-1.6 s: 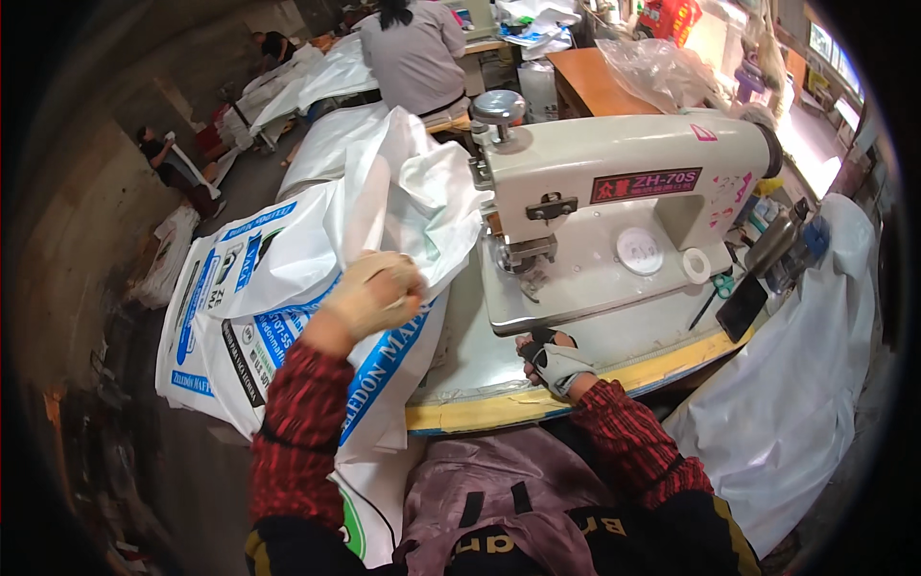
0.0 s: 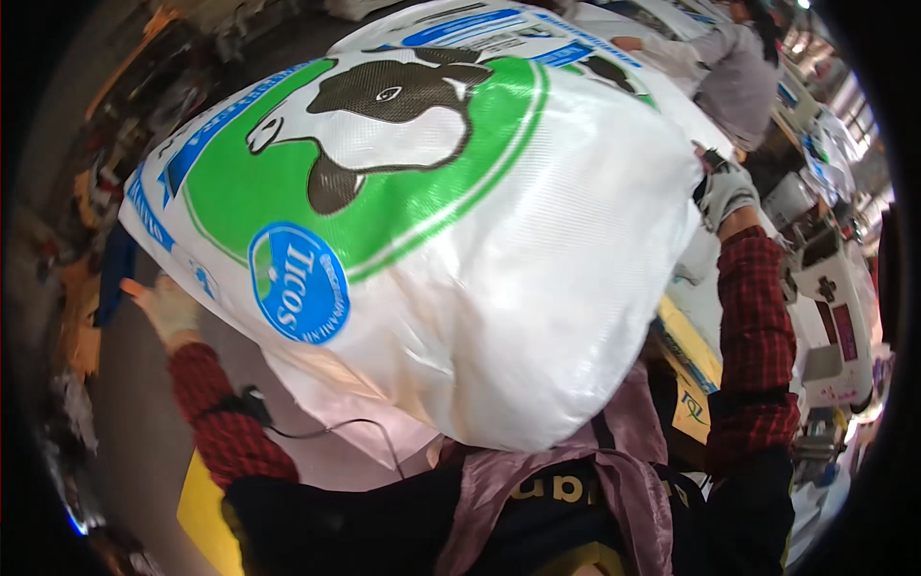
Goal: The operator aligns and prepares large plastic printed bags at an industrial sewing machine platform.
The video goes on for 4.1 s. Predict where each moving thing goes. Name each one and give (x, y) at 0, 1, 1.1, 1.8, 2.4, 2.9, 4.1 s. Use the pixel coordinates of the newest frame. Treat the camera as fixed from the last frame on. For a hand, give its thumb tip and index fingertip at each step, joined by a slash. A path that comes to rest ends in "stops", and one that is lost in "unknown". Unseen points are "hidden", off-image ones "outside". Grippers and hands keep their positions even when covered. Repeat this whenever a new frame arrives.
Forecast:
white cow-print plastic bag: (410, 216) (415, 293) (419, 288) (427, 283) (806, 418) stops
white cow-print plastic bag: (554, 46) (554, 46) (554, 46) (554, 46) (554, 46) (624, 133) (717, 180)
left hand: (132, 276)/(174, 246) (349, 447)/(345, 437) (370, 453)/(371, 446) (391, 436)/(383, 431) (665, 230)/(672, 197) (673, 217)/(662, 224) (832, 132)/(827, 127)
right hand: (701, 166)/(704, 163) (590, 302)/(600, 295) (591, 301)/(601, 295) (578, 292)/(586, 288) (581, 343)/(581, 345) (712, 281)/(706, 279) (711, 348)/(710, 324)

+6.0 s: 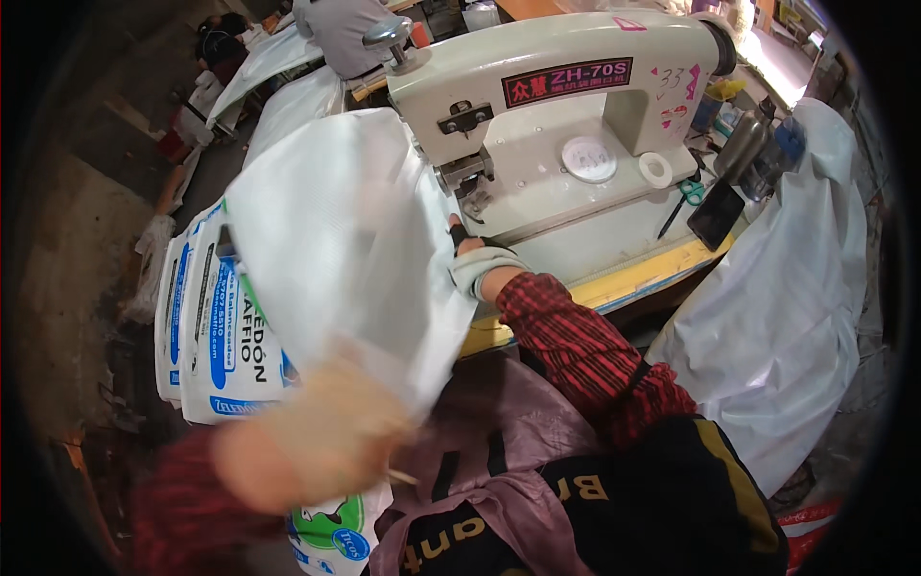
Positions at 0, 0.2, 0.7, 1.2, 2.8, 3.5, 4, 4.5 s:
white cow-print plastic bag: (345, 259) (323, 291) (337, 275) (326, 256) (301, 198) (125, 317) (185, 363) (290, 384)
left hand: (396, 456)/(386, 440) (506, 470)/(499, 459) (500, 451)/(495, 434) (479, 403)/(466, 381) (449, 248)/(439, 243) (254, 371)/(236, 344) (286, 417)/(298, 415) (187, 573)/(191, 569)
right hand: (472, 274)/(483, 255) (452, 320)/(456, 306) (454, 298)/(459, 264) (452, 312)/(452, 271) (481, 252)/(469, 268) (340, 303)/(308, 236) (379, 158)/(363, 146) (391, 81)/(399, 64)

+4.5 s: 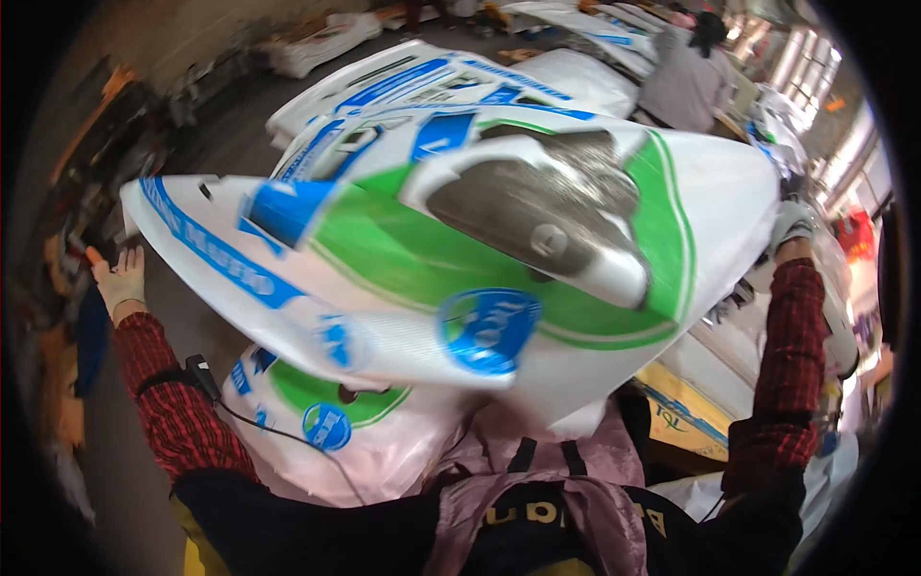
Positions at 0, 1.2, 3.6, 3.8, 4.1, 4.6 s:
white cow-print plastic bag: (468, 252) (386, 362) (465, 416) stops
white cow-print plastic bag: (460, 86) (460, 86) (662, 261) (690, 267) (611, 299) (643, 264)
left hand: (124, 250)/(130, 250) (339, 502)/(335, 506) (690, 141)/(686, 142) (758, 182)/(764, 164) (677, 268)/(673, 258) (695, 269)/(681, 249)
right hand: (773, 223)/(777, 218) (529, 355)/(532, 342) (701, 353)/(700, 341) (653, 378)/(650, 361) (636, 447)/(631, 436) (659, 373)/(667, 355)

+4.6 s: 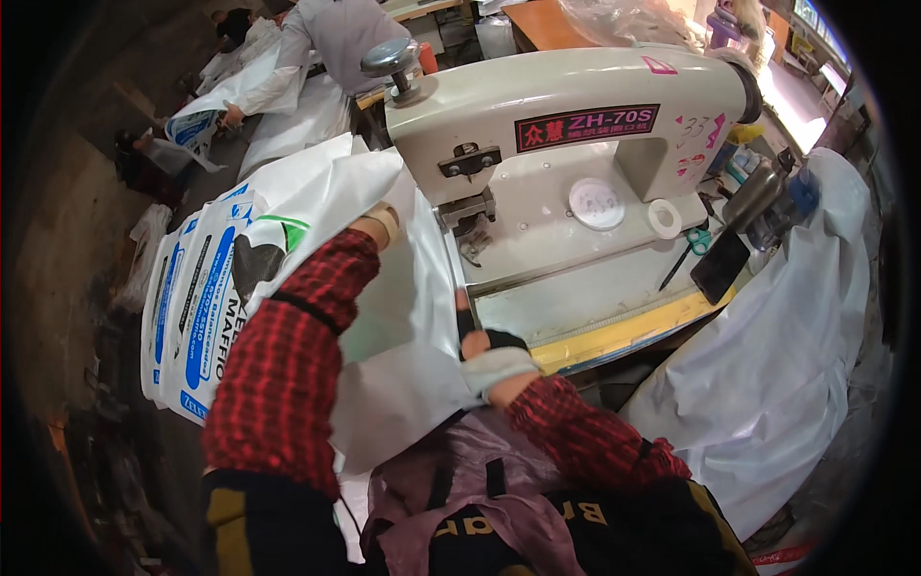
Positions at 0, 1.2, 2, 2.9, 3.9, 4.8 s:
white cow-print plastic bag: (353, 302) (338, 311) (346, 303) (327, 279) (283, 294) (296, 425)
left hand: (422, 229)/(396, 227) (474, 512)/(470, 501) (479, 496)/(472, 482) (500, 423)/(492, 414) (198, 359)/(193, 345) outside/(182, 572)
right hand: (468, 367)/(475, 332) (469, 386)/(460, 347) (465, 372)/(463, 340) (472, 320)/(473, 286) (342, 349)/(330, 316) (349, 195)/(351, 198)

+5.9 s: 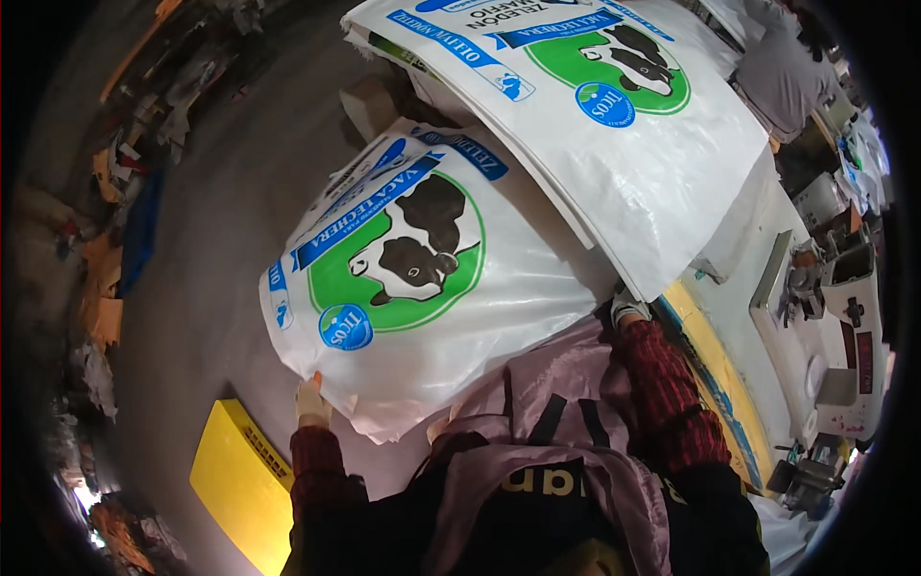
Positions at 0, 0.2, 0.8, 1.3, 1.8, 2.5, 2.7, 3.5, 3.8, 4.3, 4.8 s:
white cow-print plastic bag: (424, 274) (418, 279) (453, 329) (443, 315) (426, 311) (425, 291) (416, 298) (418, 275) (441, 253) (467, 248) (467, 248)
left hand: (323, 379)/(318, 370) (312, 382)/(324, 389) (353, 421)/(332, 415) (364, 407)/(344, 402) (315, 424)/(309, 426) (349, 417)/(349, 425) (372, 431)/(362, 438) (375, 423)/(360, 429) (392, 431)/(368, 436) (496, 332)/(496, 318) (725, 206)/(731, 185)
right hand: (615, 282)/(622, 278) (614, 282)/(623, 276) (595, 291)/(602, 285) (601, 281)/(609, 278) (614, 275)/(624, 277) (607, 284)/(618, 287) (602, 288)/(612, 284) (591, 276)/(599, 264) (598, 276)/(609, 265) (581, 319)/(591, 306) (632, 344)/(622, 330)

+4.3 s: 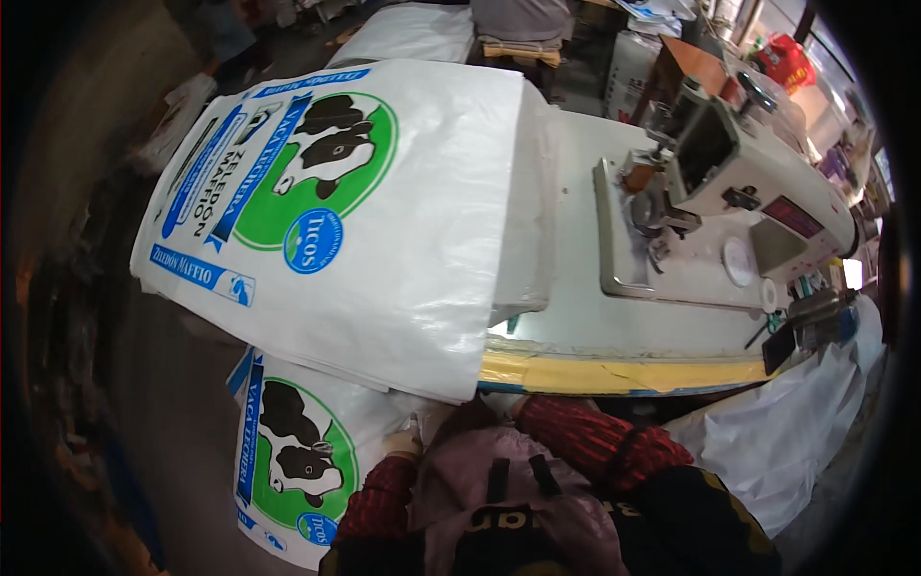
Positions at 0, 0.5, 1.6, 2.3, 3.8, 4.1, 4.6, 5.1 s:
white cow-print plastic bag: (338, 202) (338, 202) (357, 199) (423, 262) (471, 216) (452, 241) (441, 228) (447, 258)
left hand: (420, 439)/(413, 425) (492, 235)/(480, 211) (363, 289)/(353, 290) (561, 65)/(535, 57) (615, 370)/(569, 375) (514, 510)/(516, 477) (492, 488)/(488, 466) (588, 516)/(581, 508)
right hand: (465, 396)/(468, 373) (502, 419)/(487, 410) (540, 243)/(541, 252) (628, 340)/(636, 317) (604, 322)/(615, 275) (596, 338)/(611, 286) (597, 354)/(605, 314) (589, 366)/(593, 323)

